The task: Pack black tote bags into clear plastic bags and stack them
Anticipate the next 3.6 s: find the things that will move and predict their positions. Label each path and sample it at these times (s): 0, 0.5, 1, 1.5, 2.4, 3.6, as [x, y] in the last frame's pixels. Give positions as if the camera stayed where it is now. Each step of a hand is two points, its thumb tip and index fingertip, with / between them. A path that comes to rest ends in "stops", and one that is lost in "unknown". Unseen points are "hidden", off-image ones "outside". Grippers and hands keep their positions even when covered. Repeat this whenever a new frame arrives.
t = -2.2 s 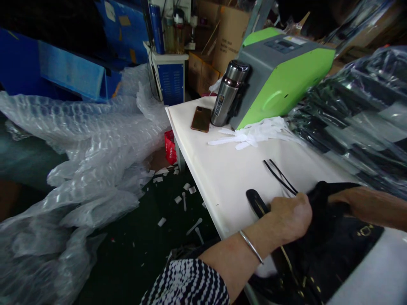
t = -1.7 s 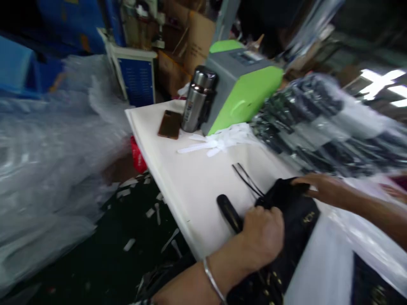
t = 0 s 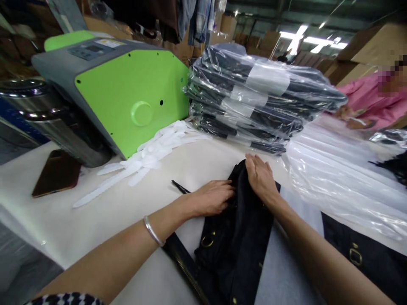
black tote bag with white wrap band: [286, 258] [287, 276] [259, 274] [243, 257] [233, 229] [243, 219]
left hand: [228, 204]/[238, 202] [236, 233]/[224, 235] [213, 252]/[208, 245] [262, 190]/[255, 170] [260, 202]/[255, 182] outside
right hand: [245, 163]/[242, 156] [229, 163]/[235, 155] [218, 167]/[226, 156] [346, 186]/[337, 172] outside/[403, 279] outside

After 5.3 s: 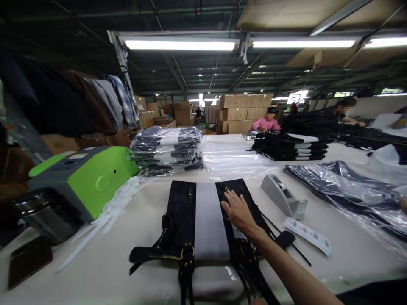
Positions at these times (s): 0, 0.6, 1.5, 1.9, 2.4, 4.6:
clear plastic bag: hidden hidden [231, 167] [232, 169] [233, 168] [198, 178]
left hand: outside [173, 221]/[173, 210] [216, 171]/[217, 165] [218, 169]/[218, 170] [222, 177]/[220, 176] [193, 192]/[194, 194]
right hand: [223, 202]/[223, 195] [223, 205]/[227, 200] [223, 183]/[228, 178] [222, 183]/[227, 179] [223, 183]/[227, 179] [198, 191]/[194, 185]

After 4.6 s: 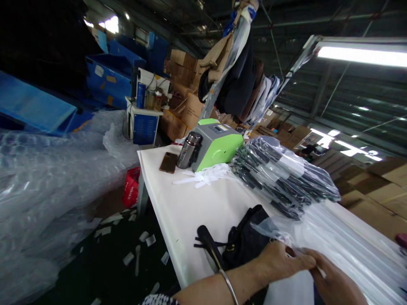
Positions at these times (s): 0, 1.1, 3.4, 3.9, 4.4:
clear plastic bag: [331, 258] outside outside outside outside
left hand: [313, 268]/[302, 264] [303, 269]/[298, 283] [194, 242]/[183, 241] unknown
right hand: [305, 264]/[299, 248] outside/[311, 302] unknown

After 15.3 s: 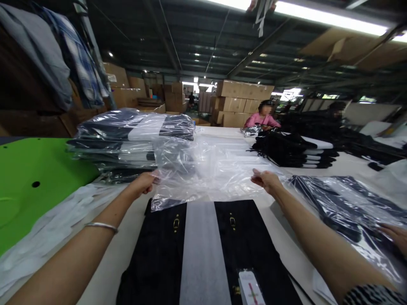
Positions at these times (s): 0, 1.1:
left hand: [163, 172]/[159, 178] [157, 200]/[157, 202]
right hand: [252, 169]/[260, 172] [247, 200]/[245, 204]

